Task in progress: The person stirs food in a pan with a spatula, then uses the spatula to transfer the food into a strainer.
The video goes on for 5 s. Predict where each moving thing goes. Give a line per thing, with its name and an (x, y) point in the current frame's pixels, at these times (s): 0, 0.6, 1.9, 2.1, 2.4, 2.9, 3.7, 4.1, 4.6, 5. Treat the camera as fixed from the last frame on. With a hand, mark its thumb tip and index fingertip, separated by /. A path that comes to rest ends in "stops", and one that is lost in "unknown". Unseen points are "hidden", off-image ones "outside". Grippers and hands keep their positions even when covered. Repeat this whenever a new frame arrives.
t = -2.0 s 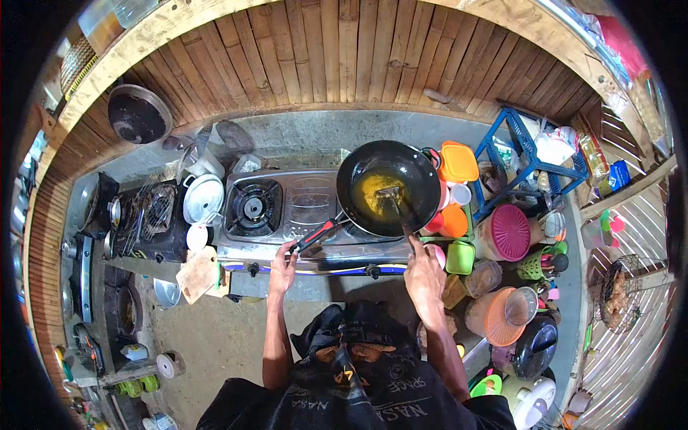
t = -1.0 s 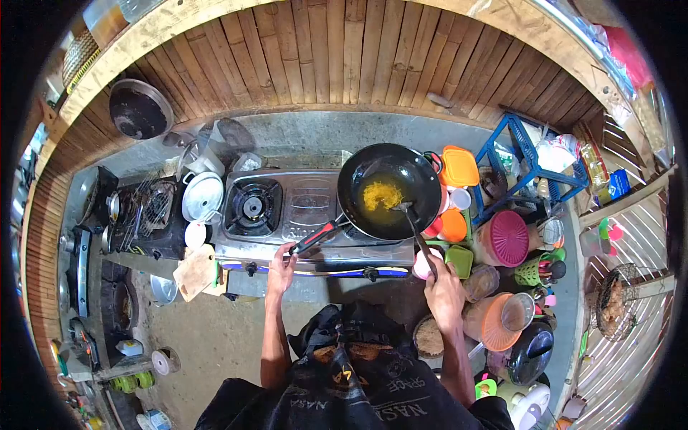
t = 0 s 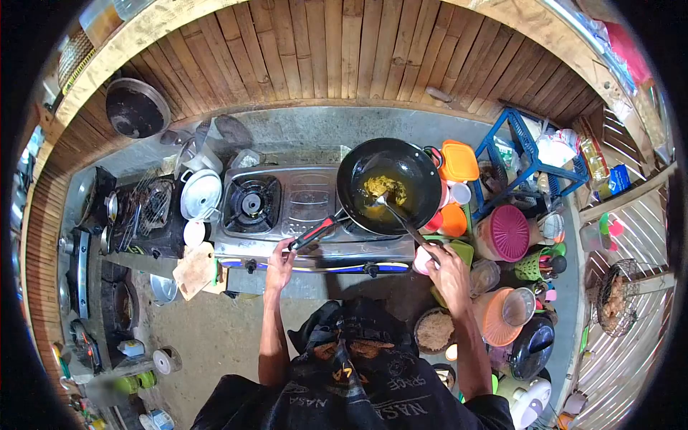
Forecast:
metal spatula with dark handle: (404, 223) (402, 205) (411, 227) (409, 237) (401, 216) (407, 226) (399, 224) (397, 219) (405, 229) (395, 228)
right hand: (432, 260)/(429, 244) (416, 237)/(418, 219) (439, 263)/(435, 244) (433, 277)/(430, 255) (413, 260)/(414, 240) (422, 271)/(422, 252) (418, 269)/(417, 249) (414, 261)/(415, 241) (429, 272)/(426, 252) (410, 267)/(411, 246)

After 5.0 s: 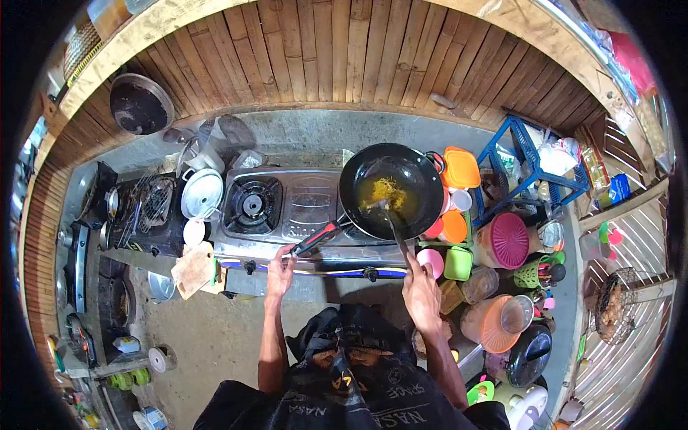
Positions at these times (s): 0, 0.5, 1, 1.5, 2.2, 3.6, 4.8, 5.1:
metal spatula with dark handle: (397, 233) (405, 213) (406, 225) (398, 217) (412, 224) (413, 196) (416, 206) (395, 218)
right hand: (410, 272)/(412, 252) (417, 253)/(418, 233) (422, 267)/(423, 248) (416, 256)/(415, 238) (425, 262)/(428, 246) (419, 235)/(425, 222) (422, 241)/(427, 228) (411, 256)/(413, 240)

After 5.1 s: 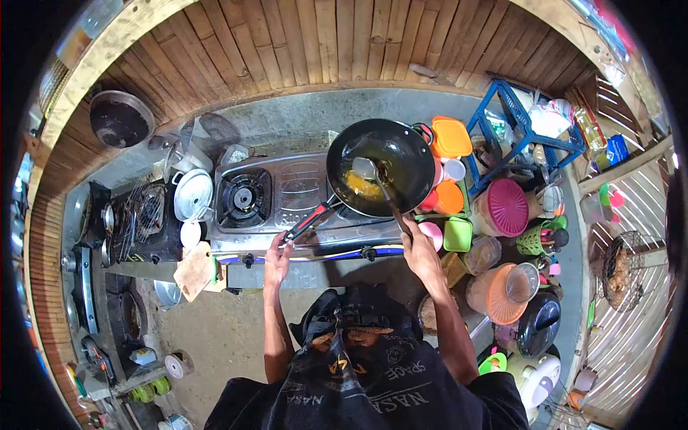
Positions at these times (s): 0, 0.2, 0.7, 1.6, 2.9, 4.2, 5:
metal spatula with dark handle: (385, 193) (409, 185) (400, 181) (400, 210) (382, 197) (392, 209) (396, 212)
right hand: (405, 231)/(406, 215) (421, 224)/(423, 211) (414, 221)/(417, 205) (424, 250)/(420, 229) (405, 241)/(400, 219) (417, 251)/(412, 227) (424, 251)/(419, 230)

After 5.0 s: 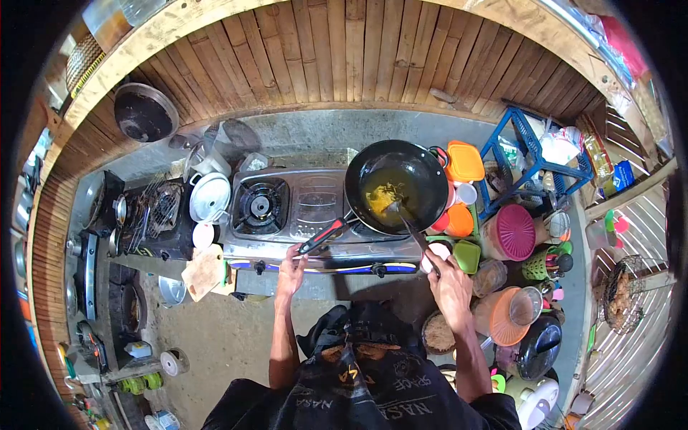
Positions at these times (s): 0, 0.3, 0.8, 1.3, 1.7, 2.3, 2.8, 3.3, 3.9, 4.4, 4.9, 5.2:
metal spatula with dark handle: (411, 230) (407, 211) (407, 214) (410, 213) (398, 209) (402, 217) (401, 215) (411, 218) (400, 224) (404, 227) (413, 230) (404, 225)
right hand: (435, 268)/(431, 248) (425, 253)/(422, 232) (424, 255)/(421, 236) (423, 256)/(421, 233) (417, 248)/(416, 226) (419, 257)/(418, 238) (418, 252)/(417, 233) (430, 250)/(431, 239) (422, 239)/(421, 241) (429, 241)/(428, 241) (439, 265)/(437, 246) (425, 260)/(423, 243)

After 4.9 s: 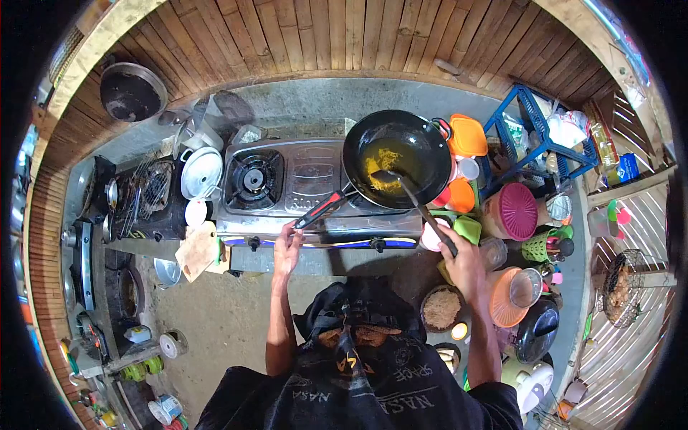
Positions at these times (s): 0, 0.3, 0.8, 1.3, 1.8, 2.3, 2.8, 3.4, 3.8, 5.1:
metal spatula with dark handle: (416, 204) (407, 199) (404, 199) (400, 196) (401, 190) (412, 189) (409, 184) (398, 193) (407, 168) (412, 186)
right hand: (443, 242)/(442, 223) (429, 237)/(427, 218) (420, 239)/(420, 220) (417, 231)/(415, 214) (420, 228)/(419, 208) (431, 230)/(427, 212) (429, 226)/(425, 202) (422, 235)/(419, 214) (423, 206)/(421, 185) (435, 222)/(432, 202)

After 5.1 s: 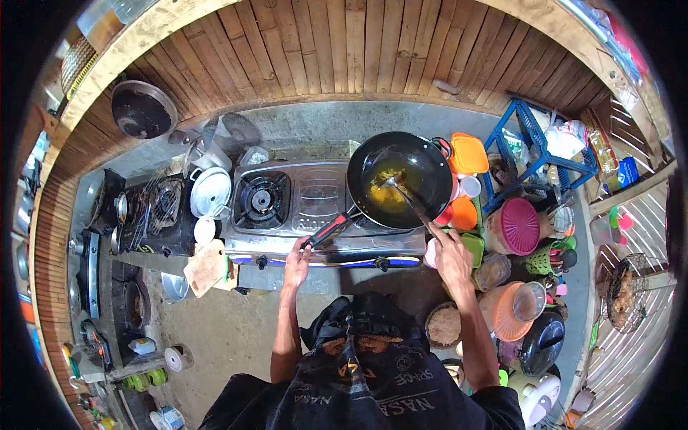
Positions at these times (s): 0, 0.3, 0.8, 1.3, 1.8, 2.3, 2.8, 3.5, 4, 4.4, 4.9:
metal spatula with dark handle: (413, 206) (418, 194) (422, 208) (418, 215) (420, 218) (417, 209) (414, 230) (400, 205) (414, 236) (417, 198) (422, 225)
left hand: (310, 243)/(307, 234) (310, 242)/(308, 234) (308, 242)/(307, 234) (292, 237)/(293, 229) (291, 240)/(288, 232) (292, 243)/(289, 236) (293, 248)/(291, 240) (289, 250)/(286, 239) (295, 252)/(290, 240) stops
right hand: (435, 240)/(432, 221) (434, 224)/(433, 206) (457, 239)/(451, 223) (446, 247)/(441, 229) (445, 252)/(442, 234) (433, 247)/(433, 228) (435, 270)/(433, 252) (418, 243)/(419, 226) (430, 273)/(429, 255) (426, 235)/(428, 217) (439, 263)/(439, 246)

